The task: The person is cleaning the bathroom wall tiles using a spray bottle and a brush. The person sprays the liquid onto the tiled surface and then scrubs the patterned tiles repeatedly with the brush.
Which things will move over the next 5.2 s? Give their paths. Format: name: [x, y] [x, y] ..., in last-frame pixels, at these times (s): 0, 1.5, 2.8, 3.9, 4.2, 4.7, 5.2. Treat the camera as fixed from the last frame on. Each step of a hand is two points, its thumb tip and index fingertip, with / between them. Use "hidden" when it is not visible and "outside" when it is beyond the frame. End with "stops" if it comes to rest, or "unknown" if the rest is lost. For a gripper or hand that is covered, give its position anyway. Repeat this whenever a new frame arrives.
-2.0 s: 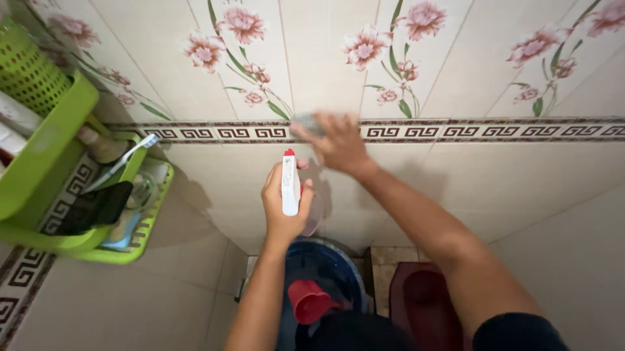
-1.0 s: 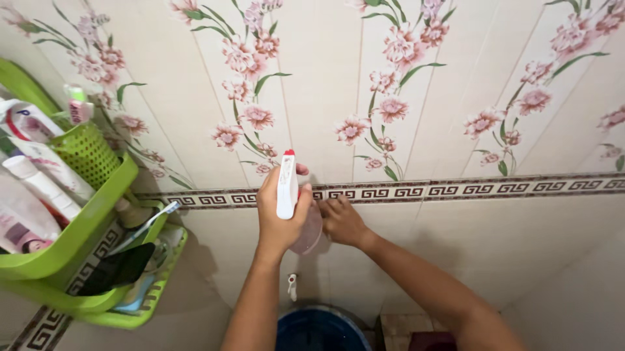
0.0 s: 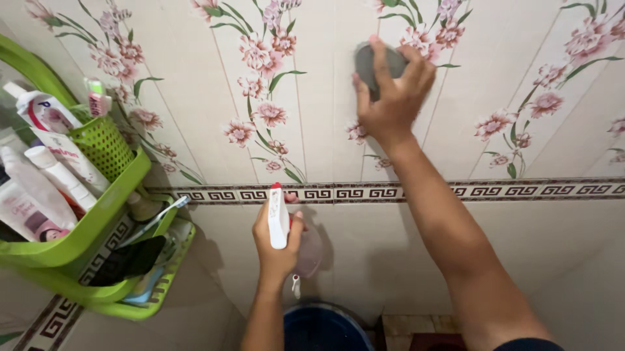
spray bottle with white head and red nozzle: [281, 222] [327, 242] [316, 253] [320, 243] [317, 243] [321, 246] [327, 251]
gray scrub brush: [377, 66] [442, 150] [362, 212] [390, 144] [366, 217] [379, 187] [405, 158]
left hand: [299, 214]/[294, 199] [338, 240]/[338, 229] [330, 246]/[325, 230] [333, 235]/[329, 219] [331, 237]/[327, 221] [334, 240]/[331, 226] [340, 245]/[336, 230]
right hand: [352, 90]/[360, 62] [419, 154]/[446, 138] [349, 220]/[349, 208] [369, 161]/[376, 140] [356, 226]/[353, 213] [368, 196]/[369, 181] [386, 171]/[396, 153]

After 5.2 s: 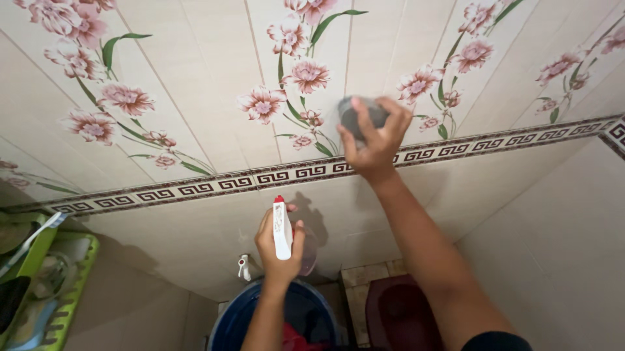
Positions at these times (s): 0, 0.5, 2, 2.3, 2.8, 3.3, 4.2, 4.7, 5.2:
spray bottle with white head and red nozzle: [284, 232] [284, 241] [213, 298] [213, 302] [231, 297] [231, 306] [237, 301] [259, 298] [272, 301]
gray scrub brush: [361, 116] [317, 200] [220, 217] [234, 231] [254, 236] [248, 182] [259, 196] [286, 252] [300, 256]
left hand: [298, 224]/[292, 208] [297, 232]/[292, 218] [224, 284]/[214, 274] [223, 289]/[213, 279] [241, 285]/[233, 274] [241, 293]/[232, 282] [247, 289]/[238, 278] [270, 292]/[265, 282] [284, 297]/[279, 286]
right hand: [341, 133]/[351, 111] [311, 206]/[304, 198] [232, 226]/[211, 222] [241, 240]/[223, 235] [262, 241]/[245, 235] [234, 199]/[231, 189] [249, 212]/[245, 203] [291, 266]/[279, 257] [304, 272]/[295, 264]

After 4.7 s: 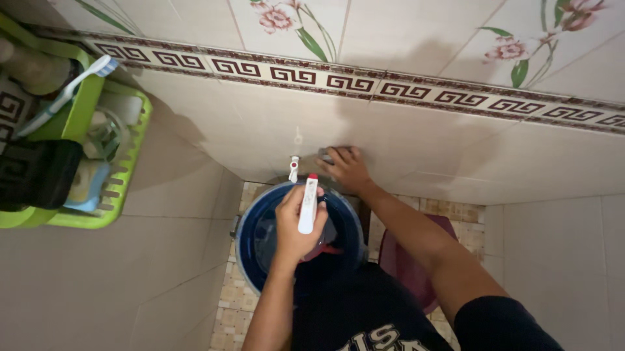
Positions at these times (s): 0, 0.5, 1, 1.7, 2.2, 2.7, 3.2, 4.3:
spray bottle with white head and red nozzle: [309, 208] [322, 215] [300, 211] [286, 206] [289, 201] [297, 201] [304, 202] [319, 225]
gray scrub brush: [329, 159] [339, 166] [312, 145] [311, 156] [319, 154] [321, 125] [337, 155] [371, 120]
left hand: [322, 204]/[319, 193] [336, 215]/[333, 201] [315, 205]/[311, 190] [299, 199]/[295, 186] [302, 195]/[297, 182] [309, 195]/[306, 183] [317, 197]/[314, 184] [335, 217]/[331, 203]
right hand: [330, 174]/[320, 161] [338, 183]/[331, 172] [313, 156]/[298, 145] [309, 169]/[302, 157] [319, 164]/[310, 156] [321, 136]/[315, 125] [337, 166]/[326, 158] [368, 130]/[367, 117]

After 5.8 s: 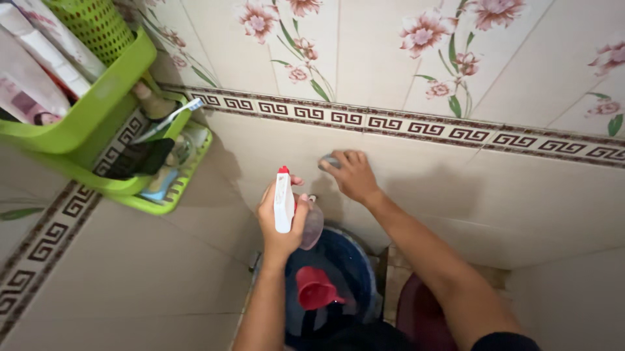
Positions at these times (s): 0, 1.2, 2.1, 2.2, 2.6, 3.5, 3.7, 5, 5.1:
spray bottle with white head and red nozzle: [288, 206] [256, 193] [259, 200] [261, 200] [259, 208] [262, 211] [263, 209] [262, 207] [261, 201]
gray scrub brush: [331, 162] [291, 142] [290, 144] [294, 97] [289, 161] [303, 179] [296, 157] [285, 136] [288, 156]
left hand: [304, 196]/[298, 181] [272, 186]/[268, 171] [272, 193]/[269, 180] [274, 194]/[272, 182] [273, 202]/[270, 190] [274, 207]/[271, 195] [274, 204]/[271, 194] [275, 202]/[271, 190] [274, 197]/[271, 185]
right hand: [337, 173]/[320, 162] [297, 148]/[279, 136] [299, 153]/[280, 143] [294, 112]/[285, 91] [301, 169]/[281, 158] [304, 188]/[292, 178] [300, 166]/[288, 157] [290, 146]/[277, 134] [290, 170]/[277, 154]

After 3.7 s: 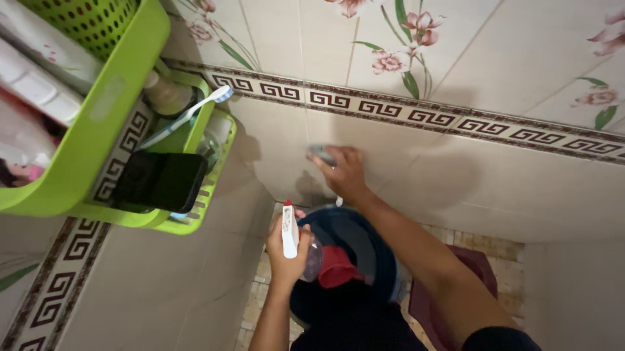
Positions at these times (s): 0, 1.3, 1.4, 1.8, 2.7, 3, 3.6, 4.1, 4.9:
spray bottle with white head and red nozzle: [292, 235] [296, 243] [296, 240] [303, 236] [331, 228] [363, 232] [349, 232] [352, 224] [367, 216]
gray scrub brush: [322, 155] [319, 143] [320, 166] [369, 92] [399, 83] [367, 164] outside [495, 1] outside
left hand: [305, 227]/[301, 215] [312, 235]/[306, 219] [312, 232]/[308, 218] [321, 227]/[316, 207] [361, 215]/[359, 189] [400, 218]/[400, 198] [383, 216]/[384, 188] [386, 208]/[388, 178] [403, 200]/[406, 169]
right hand: [328, 165]/[312, 156] [324, 155]/[309, 144] [323, 181]/[307, 165] [348, 120]/[355, 94] [386, 109]/[392, 79] [365, 178]/[356, 168] outside [476, 30]/outside outside

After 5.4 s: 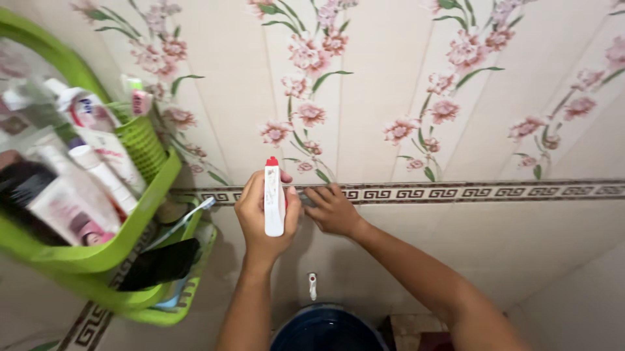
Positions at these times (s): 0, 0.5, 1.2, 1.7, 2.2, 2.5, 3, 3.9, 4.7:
spray bottle with white head and red nozzle: [276, 201] [249, 233] [248, 227] [252, 226] [282, 211] [287, 211] [295, 218] [280, 266] [274, 271]
gray scrub brush: [310, 200] [295, 21] [252, 19] [273, 162] [314, 161] [323, 134] [331, 180] [320, 237] [309, 243]
left hand: [289, 189]/[285, 178] [265, 219]/[255, 202] [264, 213]/[257, 198] [268, 214]/[257, 194] [297, 199]/[292, 184] [302, 199]/[298, 183] [310, 209]/[306, 194] [290, 256]/[285, 244] [284, 263]/[279, 253]
right hand: [307, 212]/[305, 204] [281, 49]/[277, 15] [250, 48]/[237, 9] [284, 168]/[264, 159] [323, 168]/[304, 154] [326, 142]/[312, 130] [333, 190]/[321, 179] [326, 243]/[310, 237] [315, 254]/[300, 245]

